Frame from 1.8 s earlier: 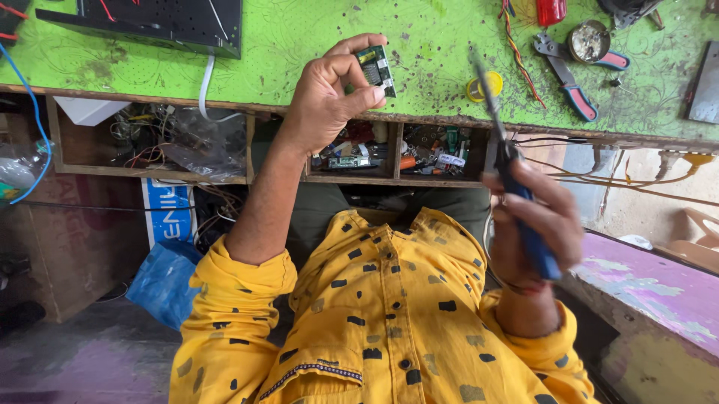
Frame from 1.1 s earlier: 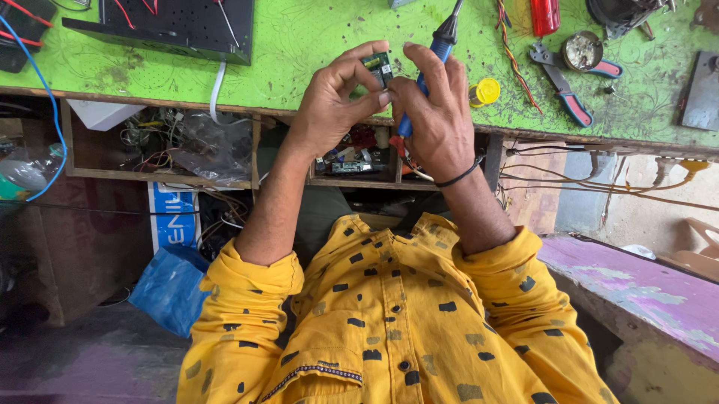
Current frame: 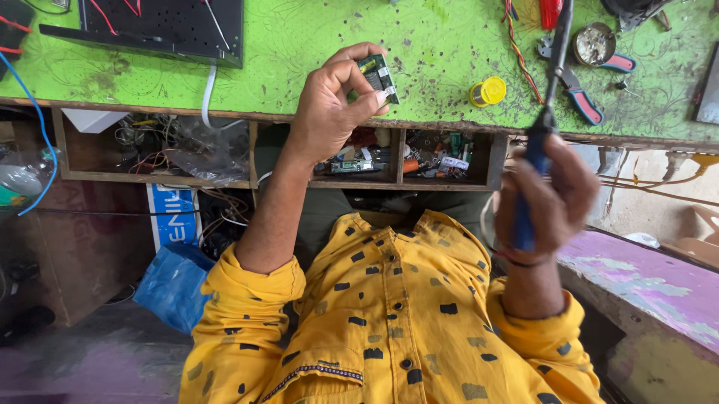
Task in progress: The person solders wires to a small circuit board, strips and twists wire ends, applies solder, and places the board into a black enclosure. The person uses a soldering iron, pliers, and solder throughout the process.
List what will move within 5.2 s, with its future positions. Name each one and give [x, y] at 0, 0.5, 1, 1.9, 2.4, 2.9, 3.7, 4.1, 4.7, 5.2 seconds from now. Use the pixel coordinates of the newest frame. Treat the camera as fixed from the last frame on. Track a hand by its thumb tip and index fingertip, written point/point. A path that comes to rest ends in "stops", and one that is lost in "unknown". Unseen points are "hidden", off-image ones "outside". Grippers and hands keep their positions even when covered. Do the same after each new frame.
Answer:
small green circuit board: [377, 79] [382, 78] [390, 77] [390, 89] [385, 90] [384, 81] [397, 85] [395, 84] [398, 83] [378, 88]
blue soldering iron: [539, 140] [656, 173] outside [456, 72] [480, 80] [716, 141] [669, 160] [647, 153] [643, 154] [526, 206]
left hand: [379, 96]/[370, 104] [389, 95]/[378, 101] [398, 97]/[386, 102] [395, 110]/[385, 119] [388, 106]/[374, 113] [386, 98]/[371, 105] [398, 100]/[384, 104] [395, 101]/[385, 106] [397, 99]/[386, 103] [381, 108]/[366, 115]
right hand: [503, 171]/[520, 161] [635, 225]/[679, 205] [682, 237]/outside [406, 117]/[410, 98] [426, 115]/[423, 98] [694, 215]/[692, 189] [651, 191]/[661, 180] [631, 183]/[646, 171] [629, 185]/[641, 172] [551, 237]/[575, 213]

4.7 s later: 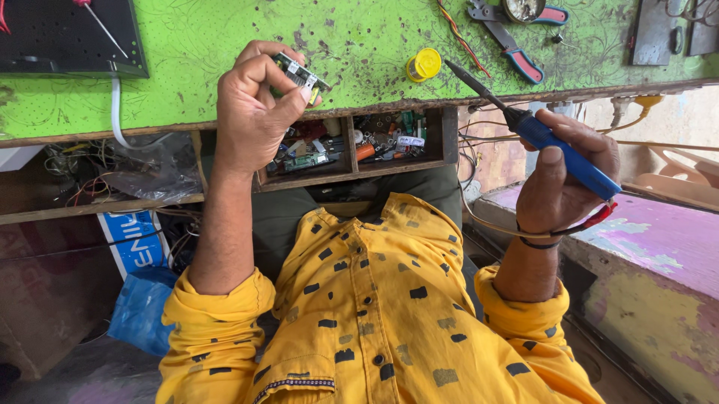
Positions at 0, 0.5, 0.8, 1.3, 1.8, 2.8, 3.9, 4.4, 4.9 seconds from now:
small green circuit board: [301, 74] [244, 95] [238, 101] [238, 101] [231, 102] [236, 102] [296, 142] [238, 158] [272, 279]
blue soldering iron: [532, 129] [427, 205] [380, 188] [377, 185] [374, 185] [386, 186] outside [695, 80] [695, 80]
left hand: [304, 92]/[293, 98] [288, 105]/[273, 115] [290, 108]/[276, 117] [291, 108]/[277, 118] [287, 109]/[273, 119] [285, 108]/[270, 118] [295, 120]/[287, 120] [233, 105]/[250, 118] [316, 194]/[322, 189]
right hand: [555, 149]/[567, 133] [479, 222]/[502, 190] [399, 209]/[413, 186] [390, 205]/[403, 182] [387, 208]/[405, 184] [394, 214]/[410, 190] outside unknown

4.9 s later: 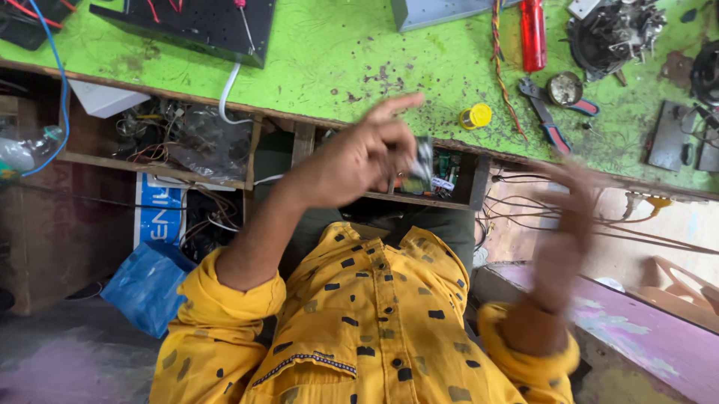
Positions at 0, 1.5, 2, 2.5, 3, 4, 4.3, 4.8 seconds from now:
small green circuit board: [418, 160] [402, 94] [374, 79] stops
white two-core wire: hidden [165, 206] [315, 183] [362, 268] [375, 287] [316, 282] [313, 265] [318, 241]
wire stripper pliers with red and blue handles: [545, 116] [545, 116] [545, 116] [545, 116] [545, 116] [553, 107] [567, 129] [427, 173]
left hand: [407, 158]/[402, 165] outside [393, 149]/[399, 127] [345, 220]/[374, 194] [392, 171]/[390, 136] [303, 140]/[300, 122] [304, 132]/[305, 118] [356, 138]/[366, 129]
right hand: [496, 239]/[593, 176] [370, 114]/[431, 61] [436, 117]/[451, 85] [447, 136]/[442, 112] [444, 154]/[432, 136] [546, 130]/[586, 98] [569, 140]/[581, 110] [411, 210]/[405, 187]

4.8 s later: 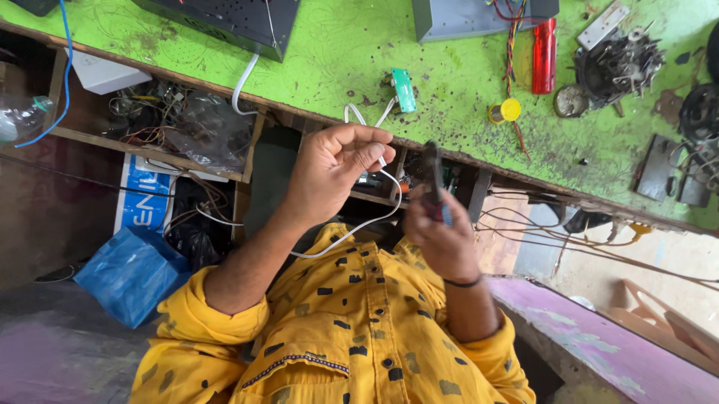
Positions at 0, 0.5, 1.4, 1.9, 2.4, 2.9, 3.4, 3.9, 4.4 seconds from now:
white two-core wire: [331, 245] [327, 245] [329, 244] [330, 244] [332, 244] [332, 244] [331, 243] [331, 243] [276, 219]
wire stripper pliers with red and blue handles: [435, 185] [395, 211] [395, 218] [394, 219] [399, 221] [400, 222] [399, 221] [400, 221] [442, 191]
left hand: [379, 147]/[389, 139] [384, 169]/[392, 162] [387, 177]/[395, 173] [386, 177]/[394, 176] [391, 182]/[400, 182] [391, 187]/[399, 184] [388, 188]/[398, 185] [390, 190]/[399, 188] [399, 189]/[409, 183]
right hand: [422, 221]/[417, 199] [380, 229]/[380, 202] [387, 245]/[375, 223] [387, 244]/[379, 233] [392, 245]/[385, 237] [393, 247]/[385, 235] [389, 247]/[381, 230] [396, 245]/[389, 238] [416, 203]/[413, 203]

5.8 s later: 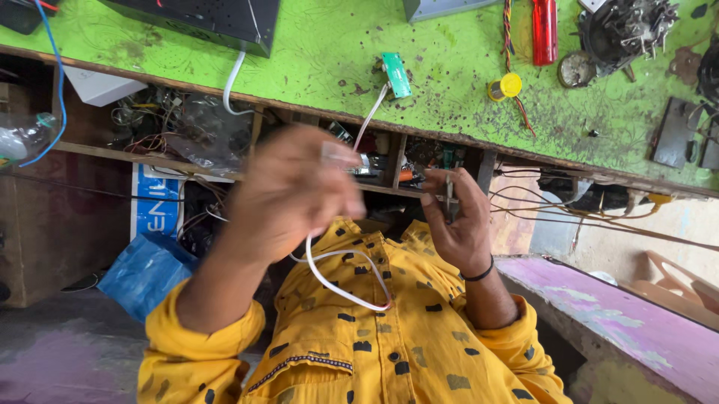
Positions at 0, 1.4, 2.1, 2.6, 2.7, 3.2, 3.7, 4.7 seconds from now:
wire stripper pliers with red and blue handles: [449, 193] [423, 204] [421, 205] [416, 209] [416, 209] [468, 191] [433, 202] [425, 207]
left hand: [330, 161]/[350, 157] [406, 189]/[409, 188] [404, 190]/[403, 192] [403, 187]/[403, 188] [402, 189]/[407, 192] [396, 179]/[398, 175] [407, 187]/[408, 178] [407, 199]/[403, 190]
right hand: [426, 192]/[430, 174] [415, 210]/[417, 188] [416, 217]/[421, 209] [406, 219]/[402, 209] [401, 226]/[396, 214] [449, 204]/[446, 187] [429, 217]/[434, 180] [425, 218]/[435, 213]

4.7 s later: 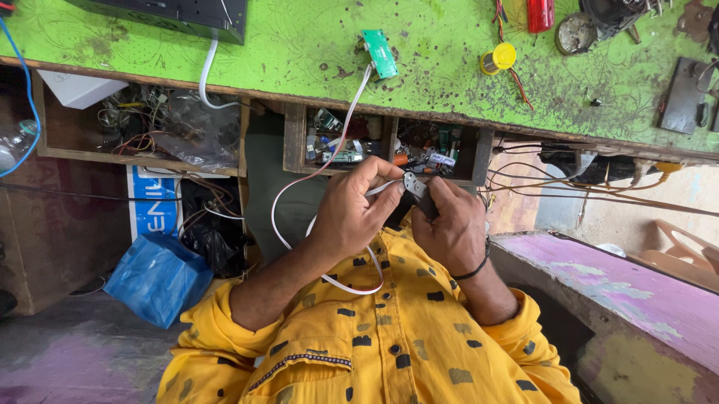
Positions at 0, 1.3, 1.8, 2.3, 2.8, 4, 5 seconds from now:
white two-core wire: [340, 286] [306, 298] [315, 289] [317, 292] [314, 293] [315, 289] [311, 288]
wire stripper pliers with red and blue handles: [420, 194] [614, 84] [626, 70] [618, 74] [606, 79] stops
left hand: [400, 188]/[395, 178] [345, 176]/[356, 171] [364, 174]/[372, 175] [362, 167]/[367, 166] [366, 176]/[373, 177] [386, 191]/[383, 185] [369, 181]/[368, 184]
right hand: [421, 206]/[431, 199] [600, 102]/[629, 81] [584, 81]/[630, 59] [557, 49]/[605, 50] [574, 53]/[597, 40] [399, 188]/[399, 177] [570, 36]/[610, 30]

